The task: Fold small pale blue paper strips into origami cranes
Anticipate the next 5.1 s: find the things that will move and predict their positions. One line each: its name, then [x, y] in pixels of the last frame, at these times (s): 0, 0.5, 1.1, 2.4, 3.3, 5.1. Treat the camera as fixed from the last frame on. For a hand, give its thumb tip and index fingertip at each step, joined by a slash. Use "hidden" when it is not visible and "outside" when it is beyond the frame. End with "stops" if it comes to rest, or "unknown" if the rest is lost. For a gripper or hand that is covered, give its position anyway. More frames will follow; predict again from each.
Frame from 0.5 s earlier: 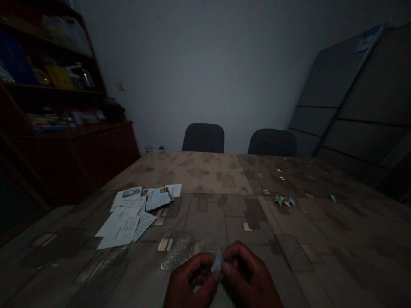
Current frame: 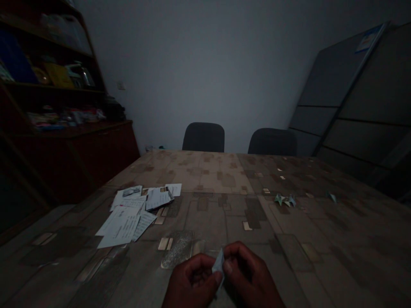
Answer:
pale blue folded origami paper: [218, 264] [219, 266] [223, 274] [224, 277] [219, 275] [222, 263]
left hand: [225, 274]/[221, 273] [223, 270]/[218, 276] [225, 268]/[222, 282] [226, 273]/[227, 286] unknown
right hand: [224, 263]/[223, 264] [224, 260]/[222, 267] [226, 258]/[228, 269] [224, 265]/[230, 270] [225, 270]/[225, 274] [230, 253]/[228, 266]

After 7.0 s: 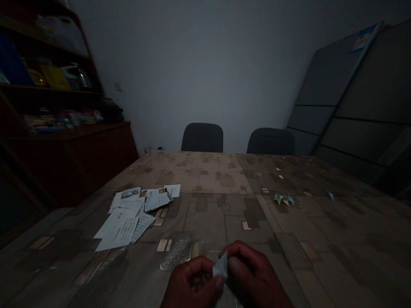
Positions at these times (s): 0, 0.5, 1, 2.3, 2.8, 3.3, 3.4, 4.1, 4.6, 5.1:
pale blue folded origami paper: [221, 266] [220, 271] [220, 269] [222, 258] [225, 271] [224, 278] [223, 282] [220, 279] [216, 290] [213, 282]
right hand: [226, 259]/[222, 265] [224, 266]/[230, 277] [226, 259]/[231, 275] [227, 259]/[232, 268] [228, 253]/[235, 268] [226, 264]/[231, 277] [224, 267]/[229, 278] [225, 279]/[229, 283] [223, 283]/[227, 288] [218, 290]/[223, 291]

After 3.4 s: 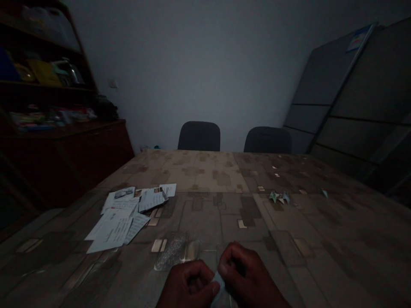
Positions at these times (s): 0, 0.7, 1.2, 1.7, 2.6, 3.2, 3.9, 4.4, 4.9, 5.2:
pale blue folded origami paper: [218, 281] [215, 278] [211, 290] [208, 282] [212, 261] [211, 257] [216, 269] [215, 270] [214, 270] [214, 273]
right hand: [219, 266]/[224, 277] [220, 278]/[224, 282] [218, 282]/[222, 287] [213, 289]/[218, 289] [228, 268]/[224, 279] [223, 269]/[224, 272] [222, 258]/[222, 277] [219, 265]/[220, 272] [215, 288]/[216, 277] [215, 290]/[216, 279]

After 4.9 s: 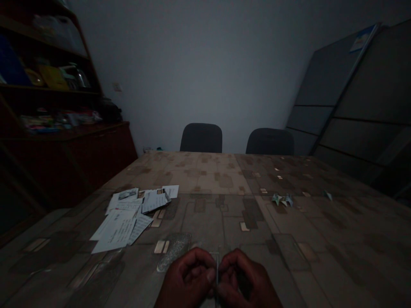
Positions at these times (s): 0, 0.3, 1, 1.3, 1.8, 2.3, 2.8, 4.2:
left hand: [218, 268]/[212, 274] [220, 270]/[212, 275] [215, 267]/[213, 263] [215, 267]/[215, 262] [214, 266]/[213, 264] stops
right hand: [218, 291]/[219, 280] [217, 293]/[219, 282] [223, 263]/[226, 273] [219, 273]/[223, 267] [218, 284]/[215, 271] [220, 280]/[214, 268] [219, 274]/[224, 277] [222, 277]/[224, 271]

